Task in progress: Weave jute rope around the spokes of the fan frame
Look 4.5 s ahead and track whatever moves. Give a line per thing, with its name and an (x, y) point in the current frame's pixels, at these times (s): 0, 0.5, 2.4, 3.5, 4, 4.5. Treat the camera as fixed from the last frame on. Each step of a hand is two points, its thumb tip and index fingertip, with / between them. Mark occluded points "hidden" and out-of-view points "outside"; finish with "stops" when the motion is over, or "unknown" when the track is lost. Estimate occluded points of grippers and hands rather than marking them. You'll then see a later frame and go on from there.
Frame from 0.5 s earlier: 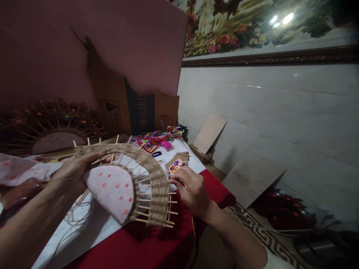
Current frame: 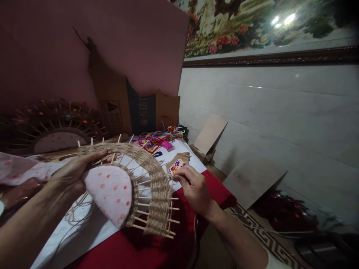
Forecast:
semicircular woven fan frame with polka-dot centre: (119, 179) (120, 181) (109, 163) (86, 170) stops
jute rope strand: (195, 224) (195, 220) (173, 209) (169, 218) stops
right hand: (177, 176)/(175, 178) (172, 175)/(174, 178) (154, 160)/(155, 155) (156, 165)/(151, 170) (157, 164)/(153, 173) (160, 163)/(150, 172)

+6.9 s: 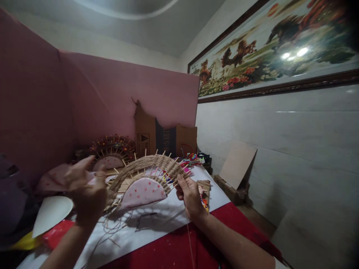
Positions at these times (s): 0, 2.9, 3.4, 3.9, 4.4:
semicircular woven fan frame with polka-dot centre: (144, 183) (126, 221) (133, 227) (163, 225) (164, 231)
jute rope strand: (189, 235) hidden hidden (150, 222) (128, 223)
right hand: (179, 175)/(179, 185) (174, 184)/(168, 186) (171, 184)/(163, 183) (175, 178)/(166, 183) (175, 179)/(170, 184)

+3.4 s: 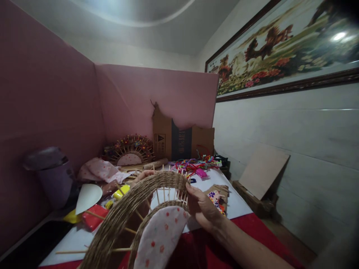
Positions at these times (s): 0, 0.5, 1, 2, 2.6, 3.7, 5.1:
semicircular woven fan frame with polka-dot centre: (150, 219) (177, 222) (179, 229) (177, 220) (178, 214) (179, 212) (181, 209)
jute rope strand: hidden (166, 217) (146, 214) (138, 226) (145, 217) (149, 232) (152, 246)
right hand: (187, 184)/(178, 183) (190, 179)/(181, 183) (190, 180)/(185, 183) (191, 178)/(183, 182) (184, 192)/(186, 191) (186, 189)/(185, 188) (188, 186)/(190, 186)

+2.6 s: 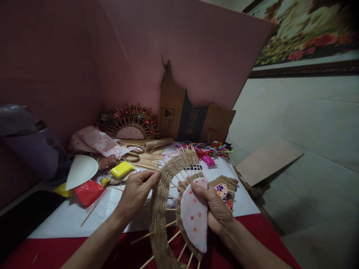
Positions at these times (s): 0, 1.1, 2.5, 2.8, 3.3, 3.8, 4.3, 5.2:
jute rope strand: (142, 211) (147, 228) (150, 246) (149, 245) (148, 247) (147, 241) (145, 242) (143, 241)
left hand: (161, 174)/(163, 182) (162, 183)/(158, 170) (160, 191)/(156, 188) (158, 190)/(154, 186) (162, 188)/(158, 184) (161, 180)/(155, 186) (159, 175)/(158, 181) (159, 178)/(155, 186)
right hand: (192, 185)/(193, 183) (194, 182)/(194, 180) (197, 180)/(200, 179) (197, 180)/(199, 179) (196, 181)/(199, 181) (193, 182)/(192, 181) (195, 181)/(196, 181) (196, 179)/(199, 178)

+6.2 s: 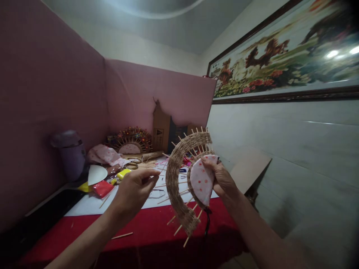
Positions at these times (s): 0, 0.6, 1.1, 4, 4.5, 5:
semicircular woven fan frame with polka-dot centre: (191, 179) (190, 190) (175, 184) (170, 180) stops
jute rope strand: (136, 235) (153, 197) (137, 181) (119, 207) (119, 208) (118, 210)
left hand: (159, 178)/(162, 175) (150, 193)/(156, 192) (138, 194)/(145, 191) (137, 222)/(143, 214) (131, 223)/(141, 209) (132, 224)/(139, 216)
right hand: (203, 159)/(205, 160) (200, 169)/(203, 169) (186, 165)/(190, 165) (181, 167)/(184, 166) (182, 167)/(185, 167) (180, 167)/(181, 168)

